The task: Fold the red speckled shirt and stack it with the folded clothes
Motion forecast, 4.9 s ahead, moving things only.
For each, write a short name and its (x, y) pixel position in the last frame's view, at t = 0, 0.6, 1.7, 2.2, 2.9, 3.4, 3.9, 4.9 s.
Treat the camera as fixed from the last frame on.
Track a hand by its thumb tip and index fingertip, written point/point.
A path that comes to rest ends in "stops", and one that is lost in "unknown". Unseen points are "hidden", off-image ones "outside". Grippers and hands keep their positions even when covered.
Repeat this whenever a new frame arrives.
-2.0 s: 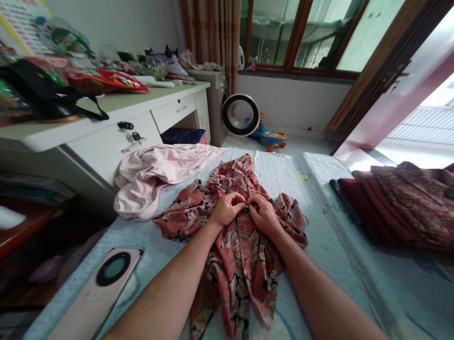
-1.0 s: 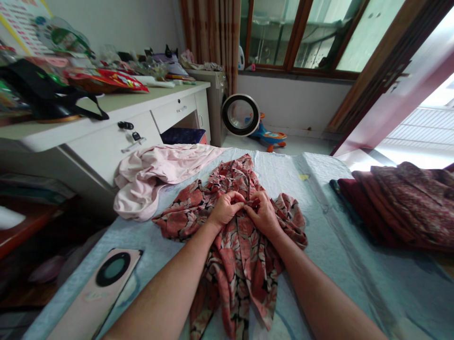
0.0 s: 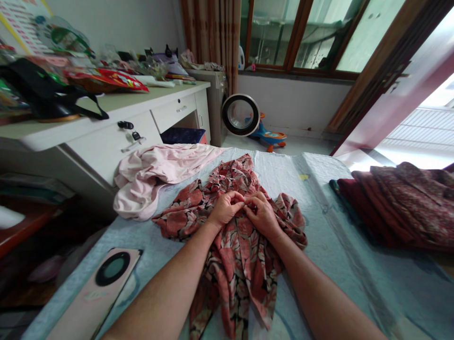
left hand: (248, 204)/(244, 202) (246, 202)/(243, 201) (244, 210)/(248, 210) (227, 195)/(235, 193) (232, 194)/(236, 191) (220, 201)/(227, 198) (228, 184)/(230, 184) (238, 186)/(243, 187)
right hand: (246, 206)/(244, 205) (247, 207)/(245, 208) (249, 206)/(242, 201) (258, 197)/(254, 198) (262, 203)/(258, 191) (266, 200)/(259, 192) (259, 201)/(253, 200) (263, 201)/(255, 197)

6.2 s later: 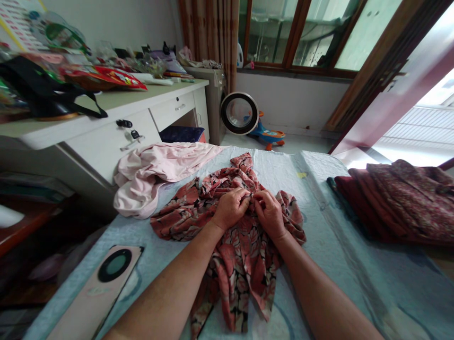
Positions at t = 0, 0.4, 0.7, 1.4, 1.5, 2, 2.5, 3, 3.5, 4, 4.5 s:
left hand: (249, 197)/(251, 200) (249, 199)/(252, 201) (248, 199)/(252, 201) (248, 201)/(251, 204) (247, 201)/(251, 204) (256, 214)/(253, 203) (248, 202)/(250, 202) (250, 202)/(249, 204) (246, 199)/(246, 203) (250, 203)/(249, 203) (251, 206)/(251, 204)

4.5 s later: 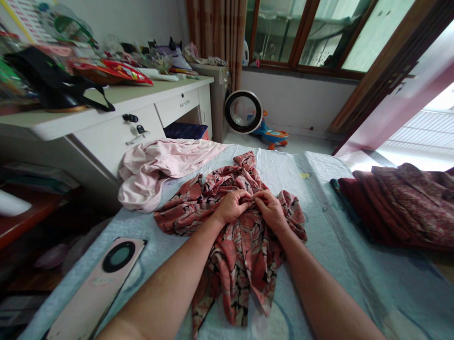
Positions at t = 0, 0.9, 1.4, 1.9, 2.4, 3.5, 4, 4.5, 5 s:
red floral patterned shirt: (243, 231) (243, 230) (246, 237) (241, 207) (240, 222) (242, 229) (243, 230) stops
left hand: (253, 204)/(253, 203) (234, 188)/(235, 178) (254, 221)/(253, 211) (263, 234)/(256, 233) (266, 283)/(264, 284) (242, 208)/(238, 198) (243, 197)/(238, 201) (248, 195)/(246, 195) (247, 197)/(245, 197)
right hand: (256, 199)/(253, 199) (262, 199)/(257, 199) (267, 194)/(262, 197) (267, 195)/(263, 195) (257, 202)/(249, 191) (258, 202)/(253, 199) (259, 200)/(252, 199) (259, 199)/(253, 197) (254, 201)/(248, 200)

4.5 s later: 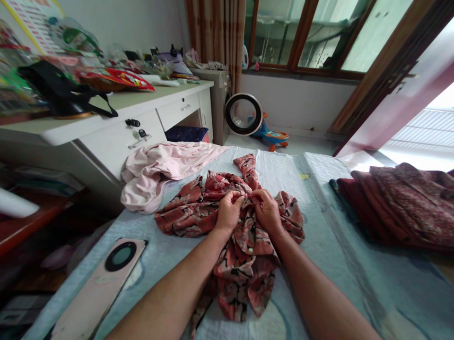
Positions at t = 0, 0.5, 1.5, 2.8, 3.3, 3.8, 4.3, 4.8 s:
left hand: (246, 196)/(244, 196) (245, 197)/(244, 197) (253, 205)/(248, 199) (242, 199)/(244, 202) stops
right hand: (257, 200)/(251, 198) (253, 202)/(246, 201) (252, 204)/(245, 198) (251, 206)/(245, 203) stops

